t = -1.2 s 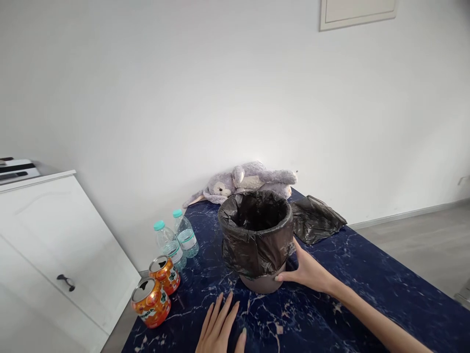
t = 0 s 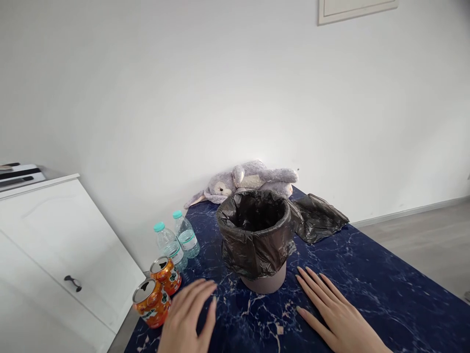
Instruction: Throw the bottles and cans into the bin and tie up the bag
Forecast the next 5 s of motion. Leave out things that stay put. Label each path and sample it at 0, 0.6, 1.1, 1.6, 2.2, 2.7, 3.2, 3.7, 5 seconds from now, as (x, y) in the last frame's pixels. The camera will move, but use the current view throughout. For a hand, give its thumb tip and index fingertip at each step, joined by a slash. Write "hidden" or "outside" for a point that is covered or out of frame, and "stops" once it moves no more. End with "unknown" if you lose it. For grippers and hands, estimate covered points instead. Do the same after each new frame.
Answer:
clear water bottle with teal cap: (187, 235) (189, 239) (191, 177) (252, 204) hidden hidden hidden hidden hidden
clear water bottle with teal cap: (171, 249) (171, 249) (171, 249) (171, 249) (171, 249) (173, 249) (171, 185) (265, 209) hidden
orange soda can: (166, 276) (166, 276) (166, 276) (166, 276) (166, 276) (166, 276) (166, 276) (166, 276) (176, 193)
left hand: (214, 305)/(217, 284) (187, 216)/(188, 212) (183, 171)/(179, 157) (248, 192)/(248, 171) (236, 200)/(238, 206) (173, 224)/(166, 221) (150, 179)/(142, 172) (257, 204)/(257, 195) (178, 203)/(162, 183)

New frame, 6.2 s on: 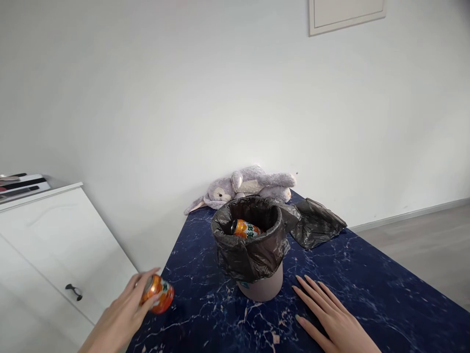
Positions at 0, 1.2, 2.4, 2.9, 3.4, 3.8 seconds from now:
orange soda can: (157, 294) (251, 226) (251, 226) hidden hidden hidden
black plastic trash bag: (250, 245) (250, 245) (246, 223) (248, 208) (252, 227) (247, 231)
left hand: (156, 286)/(159, 269) (207, 243)/(216, 252) (189, 191)/(180, 186) (163, 204)/(152, 200) (159, 233)/(156, 233) (215, 246)/(213, 232)
right hand: (299, 318)/(291, 285) (297, 316)/(290, 286) (292, 179)/(296, 184) (322, 184)/(338, 190) (342, 215)/(352, 229) (290, 247)/(282, 232)

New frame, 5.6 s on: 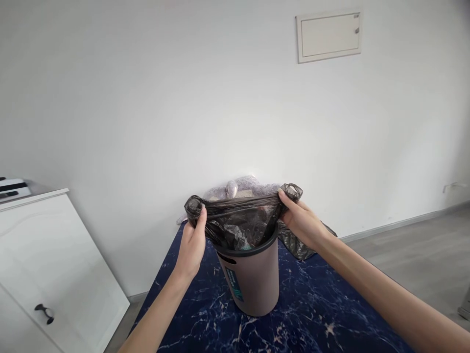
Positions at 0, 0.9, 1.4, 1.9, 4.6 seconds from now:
black plastic trash bag: (242, 219) (247, 226) (245, 232) (243, 230) (243, 220)
left hand: (205, 208)/(210, 202) (194, 231)/(192, 240) (190, 245)/(188, 245) (203, 248)/(206, 228) (244, 222)/(250, 199)
right hand: (278, 190)/(268, 190) (301, 201)/(290, 208) (306, 214)/(294, 217) (303, 220)/(282, 224) unknown

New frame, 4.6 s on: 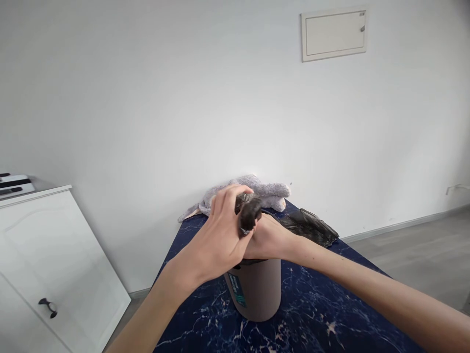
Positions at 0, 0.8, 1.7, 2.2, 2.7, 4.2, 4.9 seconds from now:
black plastic trash bag: (248, 218) (251, 224) (264, 225) (258, 235) (251, 239) (250, 244) (244, 243)
left hand: (249, 220)/(255, 197) (254, 234)/(224, 200) (273, 243)/(276, 232) (259, 224)/(258, 221) unknown

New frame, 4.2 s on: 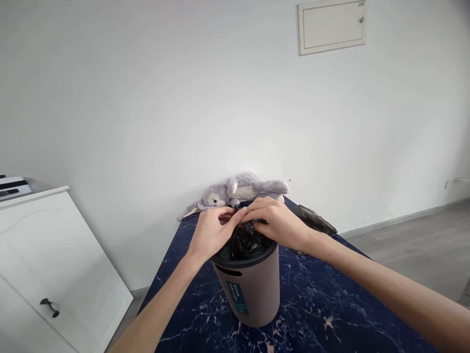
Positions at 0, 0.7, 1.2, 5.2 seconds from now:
left hand: (246, 211)/(243, 217) (231, 209)/(225, 219) (230, 207)/(223, 214) (201, 270)/(201, 274)
right hand: (257, 220)/(238, 226) (256, 227)/(247, 235) (247, 231)/(249, 231) unknown

